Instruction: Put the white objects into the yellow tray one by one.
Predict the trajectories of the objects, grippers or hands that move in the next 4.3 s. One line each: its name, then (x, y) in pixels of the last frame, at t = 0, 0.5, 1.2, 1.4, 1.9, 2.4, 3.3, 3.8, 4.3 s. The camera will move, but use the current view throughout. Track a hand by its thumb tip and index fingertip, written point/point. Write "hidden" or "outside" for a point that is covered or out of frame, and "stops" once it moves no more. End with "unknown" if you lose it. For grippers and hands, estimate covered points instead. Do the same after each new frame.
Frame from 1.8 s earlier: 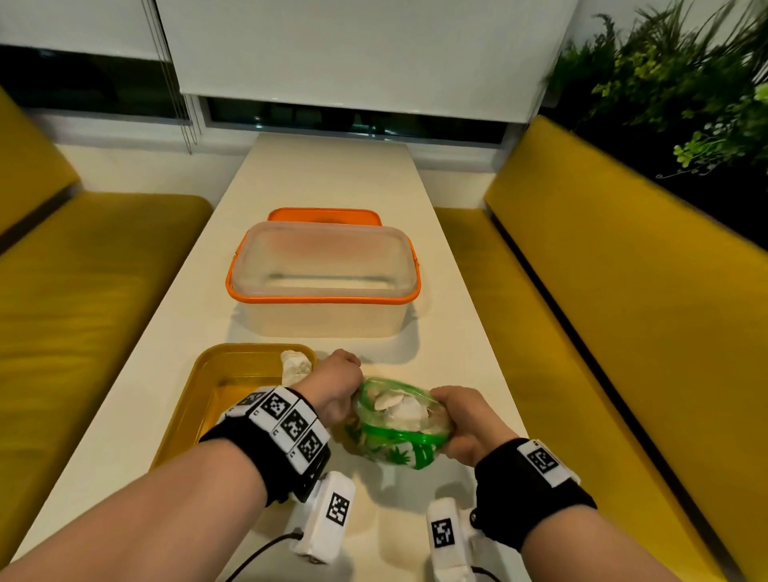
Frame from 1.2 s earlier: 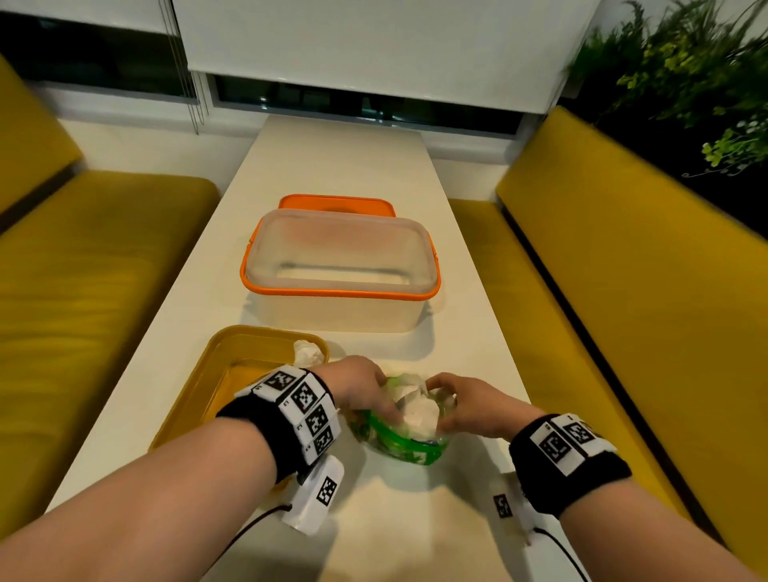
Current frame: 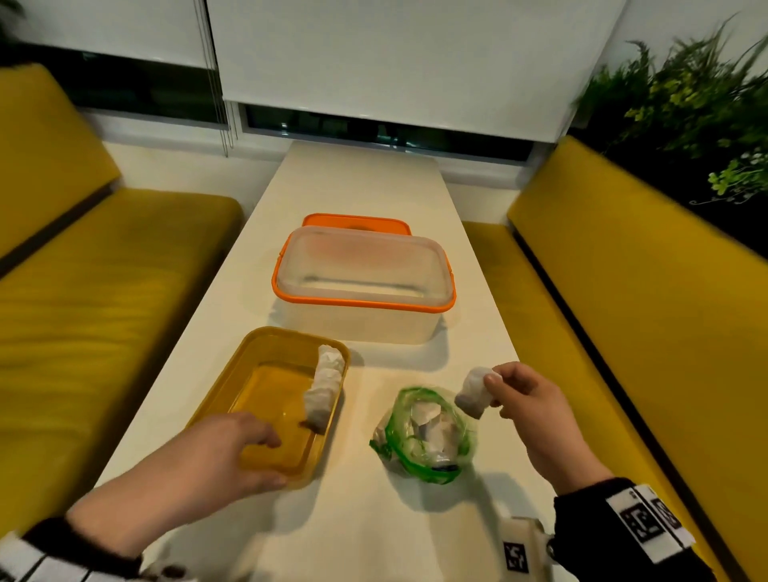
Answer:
yellow tray: (274, 402) (285, 415) (279, 413) stops
white tea bag: (474, 392) (421, 404) (342, 414) (346, 413) (358, 411) (353, 400) (357, 400) (361, 434) (343, 401)
white tea bag: hidden hidden (441, 436) (442, 426) (436, 407) (360, 393) hidden hidden hidden
white tea bag: hidden hidden hidden hidden hidden (429, 416) (399, 396) (381, 431) hidden
left hand: (296, 475)/(295, 445) (317, 480)/(326, 461) (353, 419)/(376, 409) (361, 406)/(380, 405) (376, 377)/(392, 398) (359, 396)/(381, 384) (359, 379)/(379, 379) (371, 385)/(402, 412) (357, 384)/(371, 383)
right hand: (487, 375)/(483, 382) (432, 389)/(427, 392) (441, 442)/(444, 438) (450, 421)/(453, 431) (447, 394)/(444, 393) (436, 418)/(452, 422) (412, 393)/(400, 393) (375, 400)/(352, 379) (359, 400)/(352, 400)

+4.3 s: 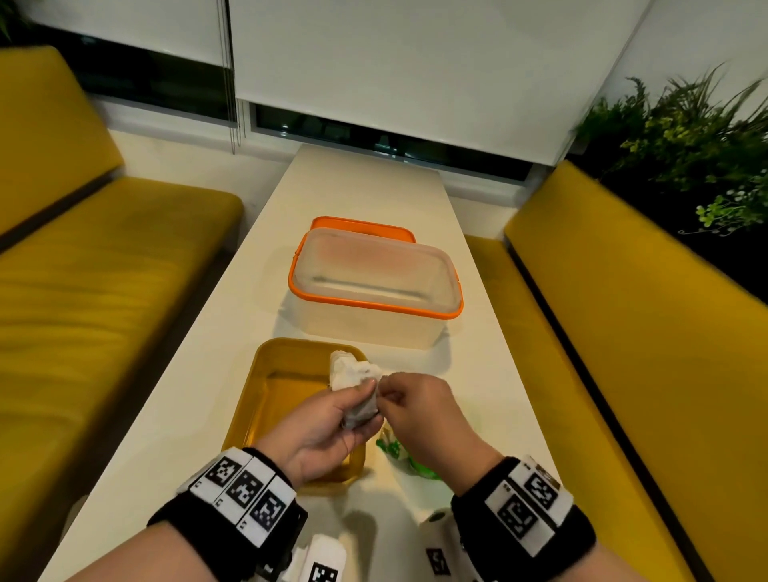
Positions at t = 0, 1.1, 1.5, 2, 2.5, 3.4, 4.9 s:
white tea bag: (361, 396) (363, 397) (383, 415) (345, 398) (267, 390) (305, 403) (285, 393)
white tea bag: hidden (454, 396) (400, 412) (355, 388) (335, 392) hidden hidden
left hand: (376, 381)/(388, 381) (375, 368)/(383, 374) (388, 347)/(432, 396) (359, 386)/(375, 387) (275, 389)/(285, 381) (325, 409)/(327, 392) (308, 396)/(319, 399)
right hand: (377, 396)/(369, 396) (461, 393)/(460, 397) (397, 396)/(384, 393) (359, 370)/(352, 356) (337, 380)/(337, 383) (325, 387)/(322, 379) (357, 404)/(346, 402)

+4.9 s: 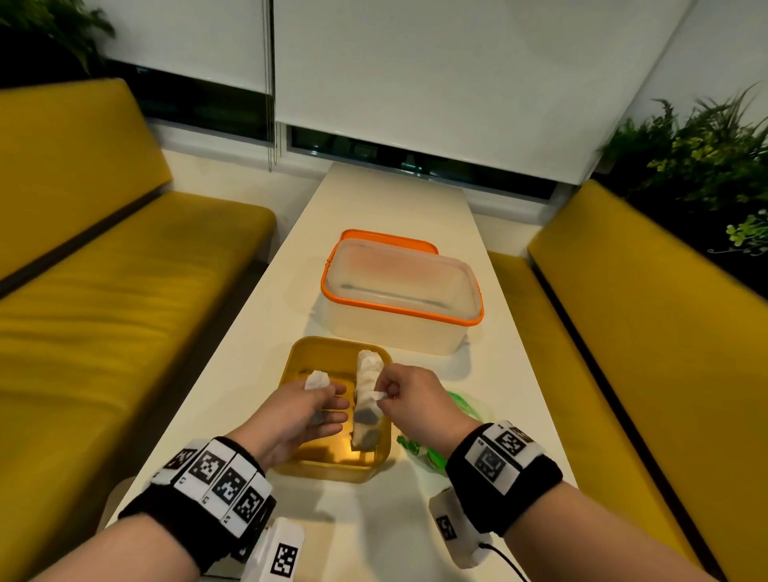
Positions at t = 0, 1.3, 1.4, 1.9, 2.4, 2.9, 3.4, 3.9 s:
white tea bag: (317, 383) (357, 393) (362, 410) (362, 446) (362, 446) (362, 446) hidden hidden
white tea bag: hidden hidden hidden hidden hidden (470, 424) (430, 420) (377, 405)
left hand: (337, 387)/(347, 391) (344, 414)/(348, 378) (335, 399)/(335, 369) (338, 397)/(342, 378) (367, 393)/(373, 381) (408, 397)/(415, 382) (450, 424)/(457, 415) (400, 388)/(404, 390)
right hand: (382, 397)/(371, 395) (368, 378)/(362, 377) (373, 390)/(363, 390) (365, 428)/(357, 410) (457, 434)/(459, 426) (482, 421)/(488, 424) (437, 410)/(437, 400) (460, 451)/(462, 458)

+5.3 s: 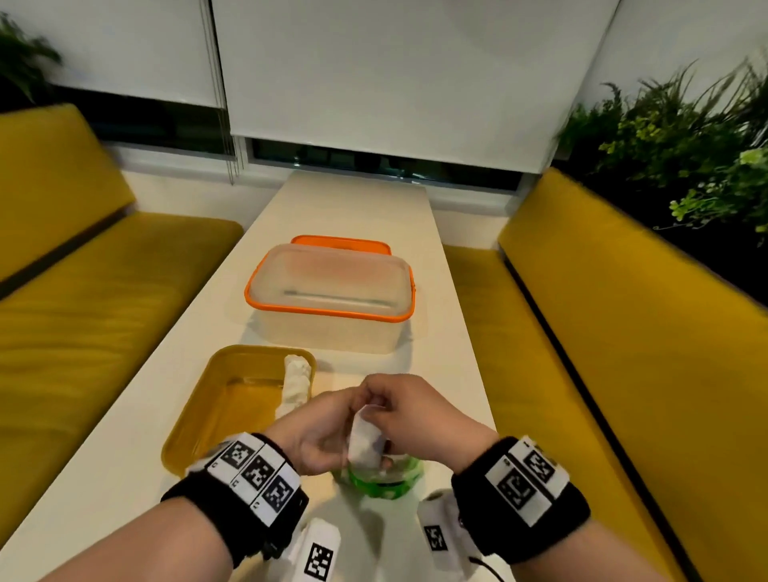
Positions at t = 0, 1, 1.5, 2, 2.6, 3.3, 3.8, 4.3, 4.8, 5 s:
white tea bag: (365, 439) (348, 411) (353, 412) (327, 414) (335, 419) (359, 412) (328, 395) (341, 400) (370, 426) (354, 405)
white tea bag: hidden (390, 425) (360, 405) hidden hidden hidden hidden hidden hidden hidden
white tea bag: hidden hidden hidden hidden (387, 447) (372, 418) hidden hidden hidden hidden
left hand: (380, 391)/(399, 409) (354, 381)/(365, 386) (363, 386)/(381, 387) (339, 414)/(351, 390) (344, 411)/(356, 398) (361, 366)/(394, 388) (344, 398)/(354, 373) (353, 392)/(358, 382) (363, 366)/(411, 404) (376, 393)/(385, 399)
right hand: (366, 404)/(355, 405) (400, 414)/(397, 412) (371, 381)/(372, 382) (375, 456)/(385, 466) (400, 441)/(390, 428) (377, 400)/(376, 395) (382, 448)/(382, 435) (407, 405)/(396, 410) (368, 409)/(366, 386) (373, 382)/(379, 380)

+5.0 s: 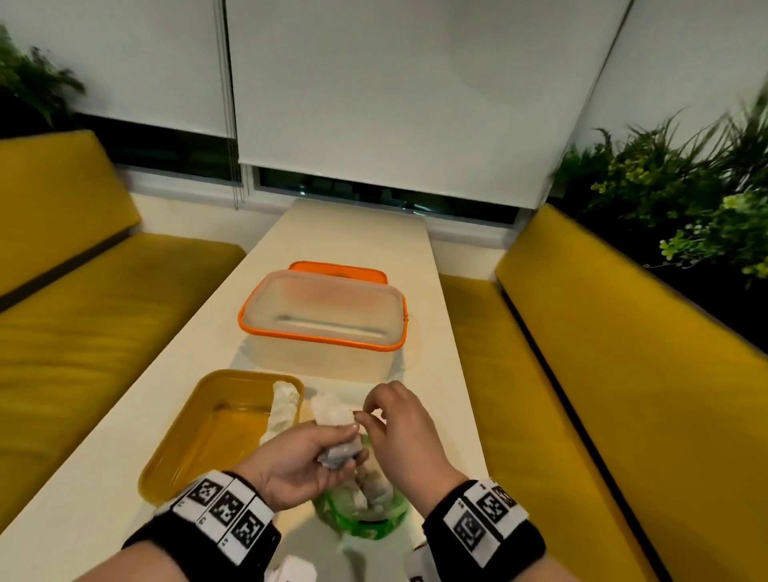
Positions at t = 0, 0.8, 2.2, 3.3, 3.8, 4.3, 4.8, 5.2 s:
white tea bag: (337, 437) (323, 460) (324, 428) (305, 455) (315, 445) (228, 424) (204, 433) (218, 440)
white tea bag: hidden (377, 469) (329, 419) (308, 446) (321, 431) (292, 411) (255, 480) (258, 481)
left hand: (359, 425)/(369, 432) (344, 437)/(348, 436) (341, 449)/(350, 422) (320, 459)/(332, 441) (341, 437)/(339, 433) (251, 407)/(250, 410) (219, 422)/(212, 415) (240, 443)/(237, 431)
right hand: (358, 413)/(364, 411) (380, 461)/(384, 462) (330, 402)/(330, 404) (309, 467)/(303, 418) (332, 422)/(339, 422) (315, 396)/(311, 393) (268, 463)/(265, 463) (267, 450)/(258, 434)

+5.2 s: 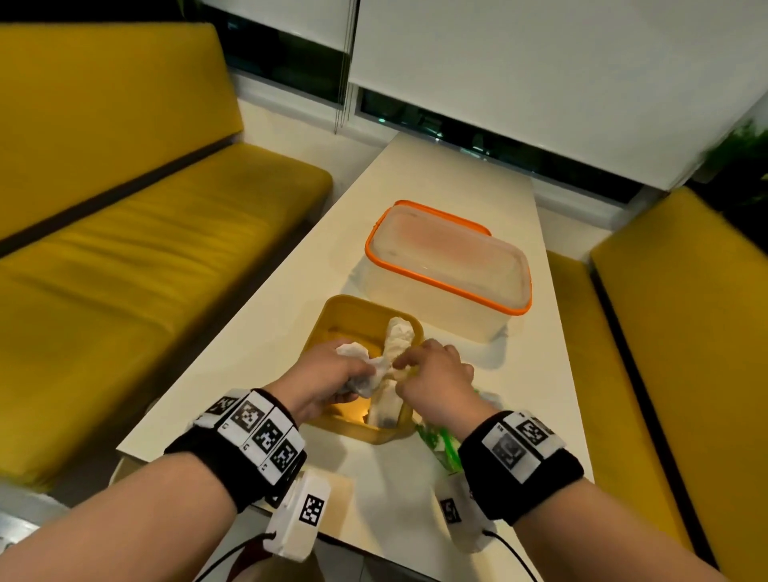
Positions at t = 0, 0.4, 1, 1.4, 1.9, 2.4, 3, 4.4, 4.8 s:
white tea bag: (355, 360) (357, 356) (353, 352) (352, 353) (362, 357) (395, 365) (364, 356) (375, 369) (381, 375)
white tea bag: (374, 374) (385, 399) (372, 430) (377, 430) (386, 429) (395, 428) (395, 428) hidden hidden
white tea bag: hidden hidden hidden hidden hidden (402, 359) (401, 402) (399, 419) (383, 429)
left hand: (375, 368)/(373, 356) (378, 378)/(378, 363) (371, 368)/(370, 359) (372, 366)/(361, 345) (374, 364)/(379, 359) (415, 374)/(419, 367) (388, 366)/(385, 363) (387, 359)/(391, 360) (392, 378)/(389, 377)
right hand: (398, 381)/(387, 363) (400, 389)/(392, 396) (382, 424)/(392, 428) (383, 423)/(387, 426) (389, 412)/(395, 412) (405, 358)/(410, 358) (417, 383)/(400, 381) (406, 395)/(399, 396) (395, 424)/(408, 432)

